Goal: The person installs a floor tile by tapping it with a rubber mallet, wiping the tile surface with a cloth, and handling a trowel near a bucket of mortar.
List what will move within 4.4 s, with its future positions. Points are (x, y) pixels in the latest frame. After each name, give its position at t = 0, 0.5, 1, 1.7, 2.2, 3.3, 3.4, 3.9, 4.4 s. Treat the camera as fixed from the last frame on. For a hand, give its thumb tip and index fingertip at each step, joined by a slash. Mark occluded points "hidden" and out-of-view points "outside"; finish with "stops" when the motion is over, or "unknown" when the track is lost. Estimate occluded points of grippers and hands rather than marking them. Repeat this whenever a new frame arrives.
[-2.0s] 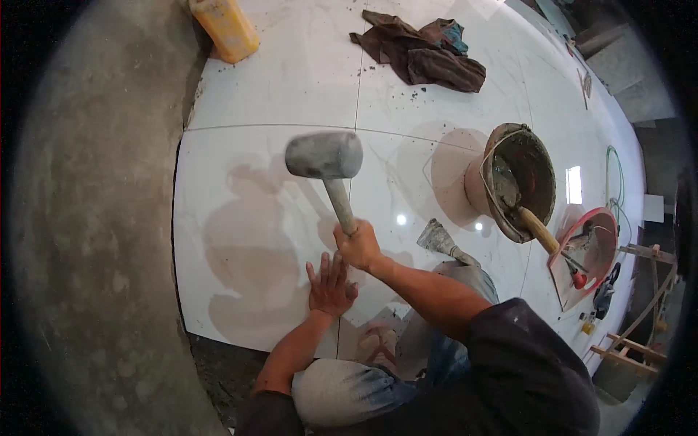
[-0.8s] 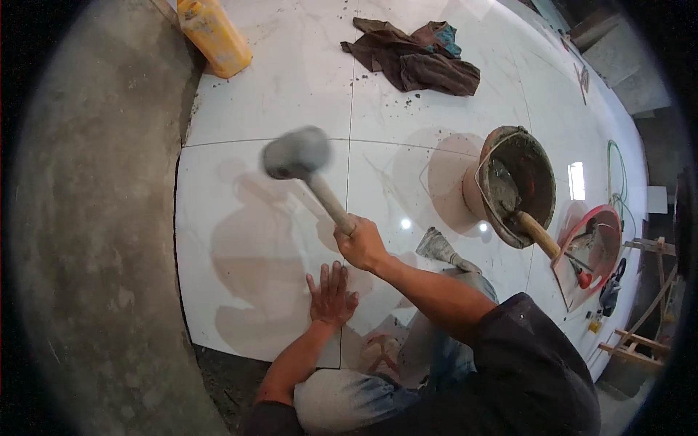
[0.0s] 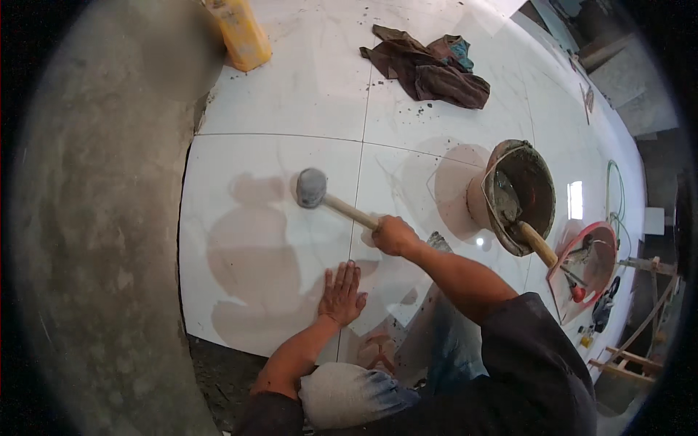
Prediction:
rubber mallet with wooden handle: (322, 196) (335, 172) (339, 173) (424, 175) (455, 190) (468, 198) (476, 196) (474, 197) (387, 199)
left hand: (364, 296)/(356, 268) (360, 241)/(337, 217) (365, 244)/(344, 218) (331, 170)/(308, 147) (383, 166)/(366, 140) (427, 130)/(411, 101) (448, 111)/(432, 84) (344, 132)/(324, 111) (230, 137)/(207, 132)
right hand: (367, 230)/(374, 225) (388, 203)/(394, 201) (388, 208)/(395, 203) (403, 240)/(408, 253) (426, 245)/(429, 260) (426, 251)/(432, 265) (431, 248)/(435, 261) (434, 251)/(432, 261) (393, 260)/(402, 268)

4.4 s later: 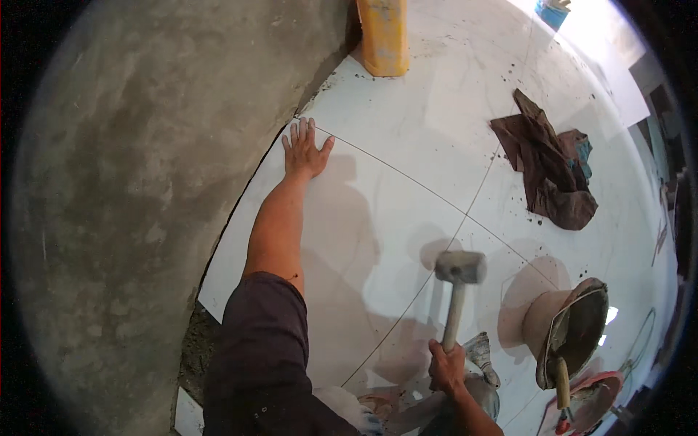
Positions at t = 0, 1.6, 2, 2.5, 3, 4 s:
rubber mallet with wooden handle: (459, 280) (360, 172) (344, 191) (354, 197) (349, 187) (376, 233)
left hand: (332, 139)/(310, 120) (294, 261)/(268, 245) (299, 255)/(272, 241) (326, 307)/(303, 287) (260, 275)/(231, 265) (223, 312)/(206, 309)
right hand: (434, 340)/(438, 350) (358, 250)/(367, 256) (361, 256)/(371, 268) (373, 268)/(380, 283) (369, 274)/(379, 283) (392, 297)/(398, 307)

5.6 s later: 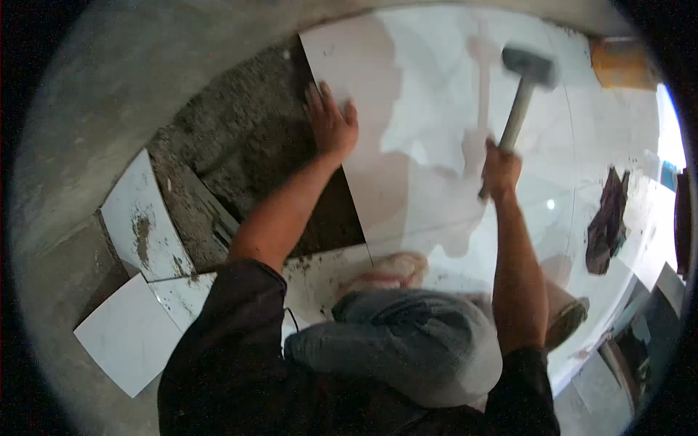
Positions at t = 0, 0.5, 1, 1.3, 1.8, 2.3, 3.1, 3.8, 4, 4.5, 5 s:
rubber mallet with wooden handle: (528, 80) (525, 125) (528, 124) (543, 87) (456, 78) (448, 99) (434, 96) (450, 104) (451, 113) (471, 114) (511, 113)
left hand: (351, 103)/(321, 84) (304, 41)/(292, 43) (297, 38)/(294, 40) (287, 39)/(285, 37) (292, 33)/(293, 36) (289, 31)/(281, 41) (288, 36)/(286, 35) (289, 38)/(287, 43) (284, 38)/(282, 40) (283, 39)/(285, 43) (278, 39)/(277, 51)
right hand: (487, 140)/(489, 160) (487, 168)/(482, 181) (489, 166)/(485, 181) (503, 138)/(500, 157) (500, 128)/(512, 145) (506, 147)/(516, 155) (509, 163)/(518, 171) (513, 158)/(519, 166) (509, 166)/(515, 172) (525, 175)/(528, 180) (539, 190)/(536, 191)

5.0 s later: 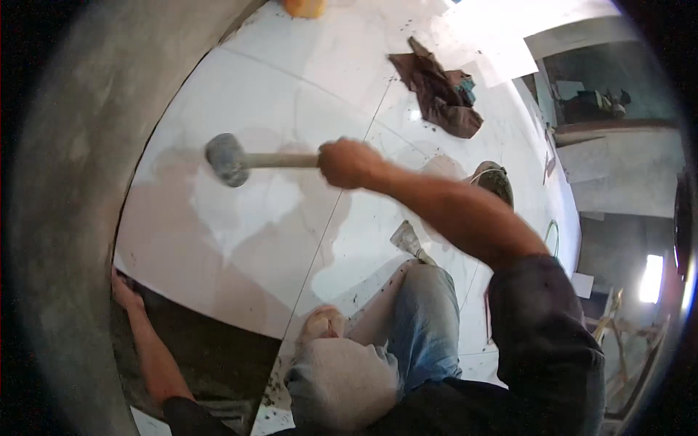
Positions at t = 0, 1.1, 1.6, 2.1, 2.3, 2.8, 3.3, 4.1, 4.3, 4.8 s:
rubber mallet with wooden handle: (242, 160) (294, 207) (363, 201) (348, 203) (350, 201) (357, 195) (200, 215) (241, 151) (238, 130) (271, 162)
left hand: (109, 273)/(116, 280) (277, 362)/(271, 341) (293, 234)/(282, 235) (290, 97)/(271, 76) (245, 75)/(222, 62) (287, 180)/(274, 151) (182, 280)/(159, 296) (184, 287)/(159, 296) (183, 289)/(159, 298) (247, 164)/(230, 141)
right hand: (324, 173)/(327, 173) (323, 262)/(323, 259) (335, 245)/(332, 254) (329, 250)/(329, 260) (332, 246)/(330, 256) (339, 239)/(334, 250) (282, 222)/(290, 212) (294, 189)/(301, 187) (294, 182)/(300, 182) (308, 188)/(315, 188)

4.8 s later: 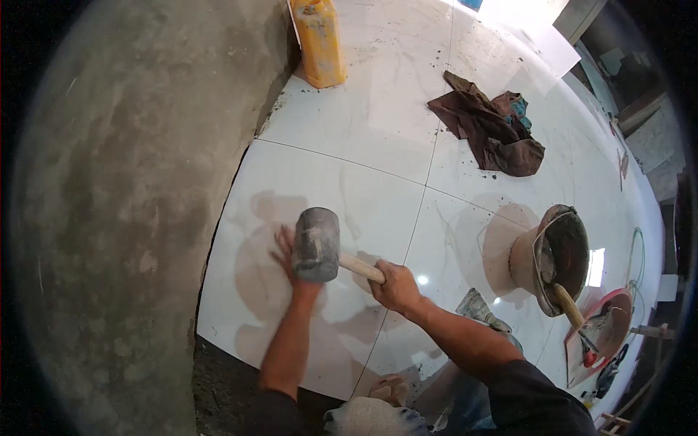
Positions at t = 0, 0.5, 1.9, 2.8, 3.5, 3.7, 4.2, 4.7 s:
rubber mallet with wooden handle: (332, 253) (345, 252) (320, 272) (352, 297) (351, 276) (353, 276) (348, 290) (482, 268)
left hand: (316, 248)/(296, 228) (303, 167)/(289, 147) (302, 151)/(282, 129) (384, 202)/(388, 175) (382, 204)/(390, 180) unknown
right hand: (370, 275)/(378, 272) (375, 272)/(380, 269) (382, 278)/(381, 271) (413, 313)/(415, 309) (407, 308)/(410, 306) (403, 312)/(407, 312) (403, 316)/(406, 316) (460, 317)/(462, 335)

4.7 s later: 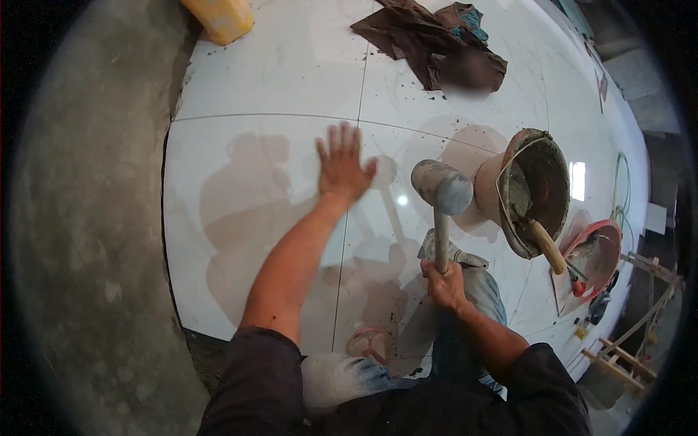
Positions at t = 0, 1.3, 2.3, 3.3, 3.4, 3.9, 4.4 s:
rubber mallet with wooden handle: (442, 203) (304, 223) (283, 171) (290, 180) (277, 141) (305, 123) (456, 181)
left hand: (368, 159)/(350, 128) (339, 289)/(327, 269) (344, 258)/(322, 234) unknown
right hand: (422, 262)/(428, 280) (348, 273)/(362, 270) (332, 221)/(340, 220) (346, 206)/(354, 203) (351, 207)/(358, 201) (368, 200)/(375, 198) (433, 247)/(439, 262)

